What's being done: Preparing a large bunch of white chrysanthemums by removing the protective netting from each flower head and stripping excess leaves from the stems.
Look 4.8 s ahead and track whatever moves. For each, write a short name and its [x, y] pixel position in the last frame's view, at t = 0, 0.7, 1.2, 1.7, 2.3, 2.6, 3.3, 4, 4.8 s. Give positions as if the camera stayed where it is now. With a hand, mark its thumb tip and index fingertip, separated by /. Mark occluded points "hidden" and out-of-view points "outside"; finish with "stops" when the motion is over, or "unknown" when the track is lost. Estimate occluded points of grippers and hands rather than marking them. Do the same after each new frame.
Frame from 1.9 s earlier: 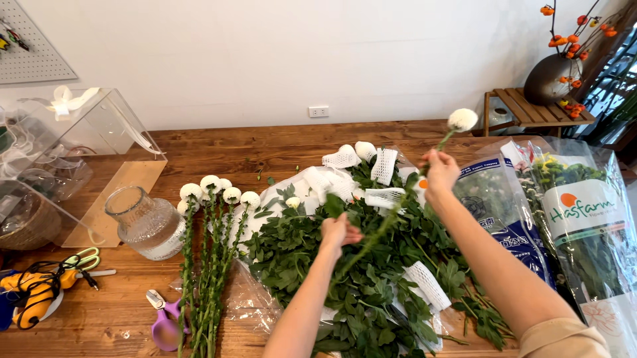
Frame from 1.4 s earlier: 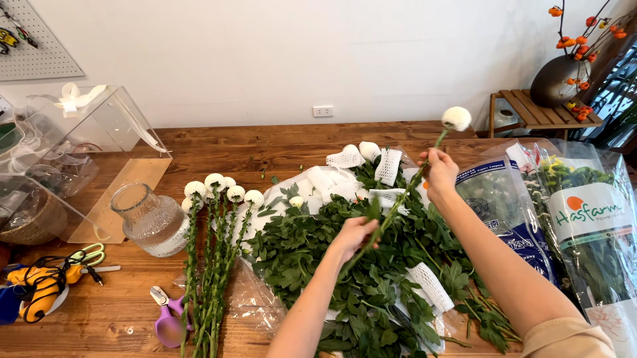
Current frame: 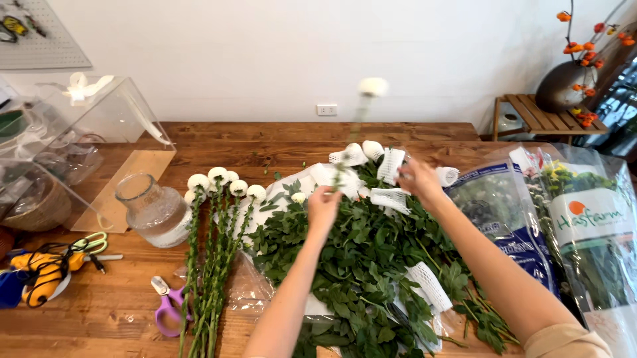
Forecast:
white chrysanthemum stem: [331, 199] [221, 263] [227, 264] [239, 254] stops
white chrysanthemum stem: hidden hidden hidden [397, 223] [393, 243] [383, 260] [372, 272] [374, 273] [378, 266]
white mesh flower sleeve: hidden hidden hidden hidden [330, 137] [359, 179] [333, 214] [338, 209] [324, 203]
left hand: [343, 194]/[339, 190] [230, 255]/[223, 250] [265, 209]/[266, 206] [309, 202]/[312, 202] [350, 179]/[349, 176] [385, 227]/[376, 228] [340, 203]/[340, 199] [339, 207]/[333, 211] [307, 202]/[315, 207]
right hand: [410, 158]/[410, 159] [401, 240]/[402, 228] [402, 244]/[414, 222] [399, 233]/[395, 227] [414, 262]/[397, 262] [379, 171]/[380, 161] [340, 207]/[343, 204] [352, 192]/[349, 199] [357, 207]/[361, 211]

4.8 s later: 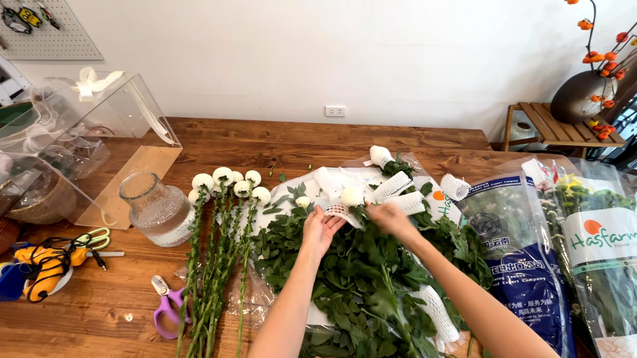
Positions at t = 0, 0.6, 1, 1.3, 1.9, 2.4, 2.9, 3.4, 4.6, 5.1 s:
white chrysanthemum stem: [386, 273] [390, 264] [398, 260] [395, 262] [392, 259] [381, 248] [383, 249] [386, 245] [368, 240] [363, 244]
left hand: [316, 204]/[323, 209] [369, 193]/[361, 198] [374, 202]/[372, 216] [378, 198]/[371, 207] [363, 198]/[360, 215] [336, 183]/[342, 200] [341, 174]/[349, 182] [363, 200]/[360, 219] [329, 184]/[345, 200] [327, 174]/[326, 186]
right hand: [367, 211]/[370, 216] [370, 221]/[372, 210] [377, 198]/[374, 206] [374, 188]/[372, 200] [368, 201]/[370, 209] [362, 211]/[355, 218] [363, 212]/[355, 218] [366, 191]/[361, 199] [370, 216]/[367, 221] [362, 236]/[358, 239]

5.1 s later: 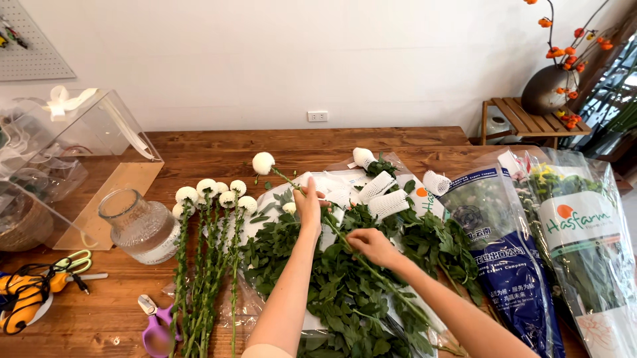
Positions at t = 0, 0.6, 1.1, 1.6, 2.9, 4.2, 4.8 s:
white chrysanthemum stem: [350, 247] [368, 237] [375, 234] [383, 229] [375, 225] [222, 240] [228, 272]
left hand: [310, 179]/[310, 191] [341, 189]/[337, 200] [352, 200]/[357, 211] [368, 214]/[359, 233] [366, 185]/[362, 186] [231, 210]/[236, 213] [254, 233]/[249, 229]
right hand: [349, 239]/[344, 242] [353, 225]/[356, 221] [363, 211]/[360, 219] [370, 204]/[368, 210] [367, 199]/[360, 204] [293, 254]/[294, 254] [361, 235]/[360, 234]

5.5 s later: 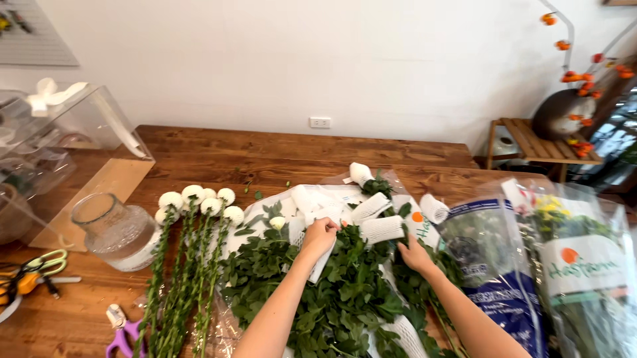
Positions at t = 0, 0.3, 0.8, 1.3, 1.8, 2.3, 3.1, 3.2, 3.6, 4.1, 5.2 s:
white chrysanthemum stem: [413, 259] [402, 260] [405, 241] [353, 252] [371, 290] [361, 284] [358, 273] [360, 275] [365, 279] [365, 279] [372, 259]
white mesh flower sleeve: [360, 174] [360, 174] [377, 128] [282, 147] [308, 219] [310, 222] [325, 226] [326, 227] [326, 227] [321, 237] hidden
left hand: [337, 231]/[341, 231] [323, 222]/[327, 222] [382, 195]/[365, 197] [326, 193]/[320, 197] [355, 269]/[347, 263] [291, 212]/[292, 213] [322, 199]/[321, 202] [322, 201]/[320, 205] [301, 226]/[301, 232] [312, 232]/[312, 228] [326, 197]/[345, 202]
right hand: [395, 241]/[405, 233] [392, 254]/[394, 249] [411, 262]/[408, 247] [426, 280]/[418, 269] [346, 256]/[351, 234] [344, 260]/[342, 260] [318, 206]/[315, 200] [322, 206]/[322, 203] [371, 196]/[371, 201] [346, 266]/[366, 243] [358, 225]/[355, 238]

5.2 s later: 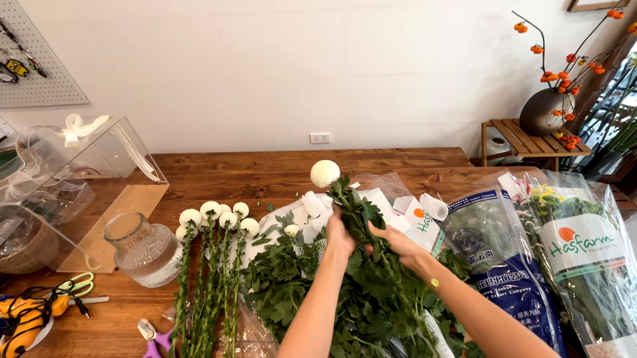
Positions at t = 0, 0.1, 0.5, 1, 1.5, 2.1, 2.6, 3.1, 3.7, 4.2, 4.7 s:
white chrysanthemum stem: [381, 254] [381, 256] [377, 262] [378, 258] [377, 264] [376, 267] [360, 270] [361, 257] [364, 260] [372, 245] [364, 245]
left hand: [334, 202]/[351, 205] [320, 197]/[339, 200] [329, 200]/[337, 206] [345, 219]/[352, 223] [341, 197]/[340, 206] [343, 199]/[330, 210] [284, 203]/[285, 209] [341, 194]/[322, 202] [335, 204]/[335, 221] [344, 253]/[341, 249] [327, 192]/[326, 193]
right hand: [365, 223]/[364, 236] [369, 228]/[366, 240] [365, 233]/[364, 242] [358, 218]/[357, 207] [349, 229]/[352, 215] [359, 220]/[365, 229] [406, 244]/[427, 219] [358, 254]/[359, 250] [354, 247]/[355, 257] [360, 224]/[364, 242] [353, 223]/[373, 236]

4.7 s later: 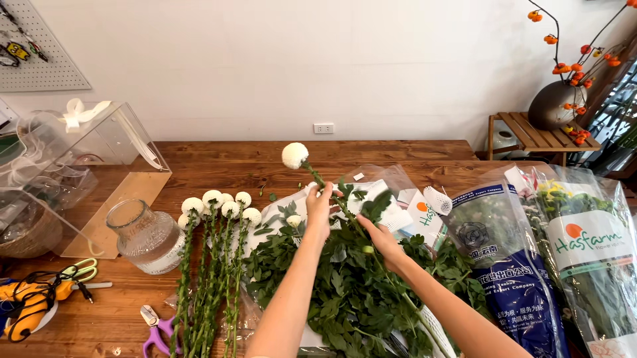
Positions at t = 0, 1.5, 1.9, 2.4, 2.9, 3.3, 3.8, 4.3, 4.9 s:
white chrysanthemum stem: [366, 237] [354, 242] [347, 239] [351, 245] [342, 245] [346, 229] [357, 227] [367, 219] [364, 221]
left hand: [330, 182]/[329, 183] [302, 190]/[311, 184] [299, 196]/[302, 199] [300, 191]/[306, 197] [280, 186]/[285, 196] [276, 182]/[275, 194] [302, 187]/[312, 186] [349, 182]/[352, 194] [339, 179]/[346, 194]
right hand: [356, 213]/[376, 227] [375, 228]/[371, 252] [395, 226]/[388, 239] [355, 245]/[355, 252] [408, 239]/[406, 251] [376, 230]/[399, 224] [373, 233]/[372, 251] [374, 225]/[365, 234] [369, 235]/[359, 233]

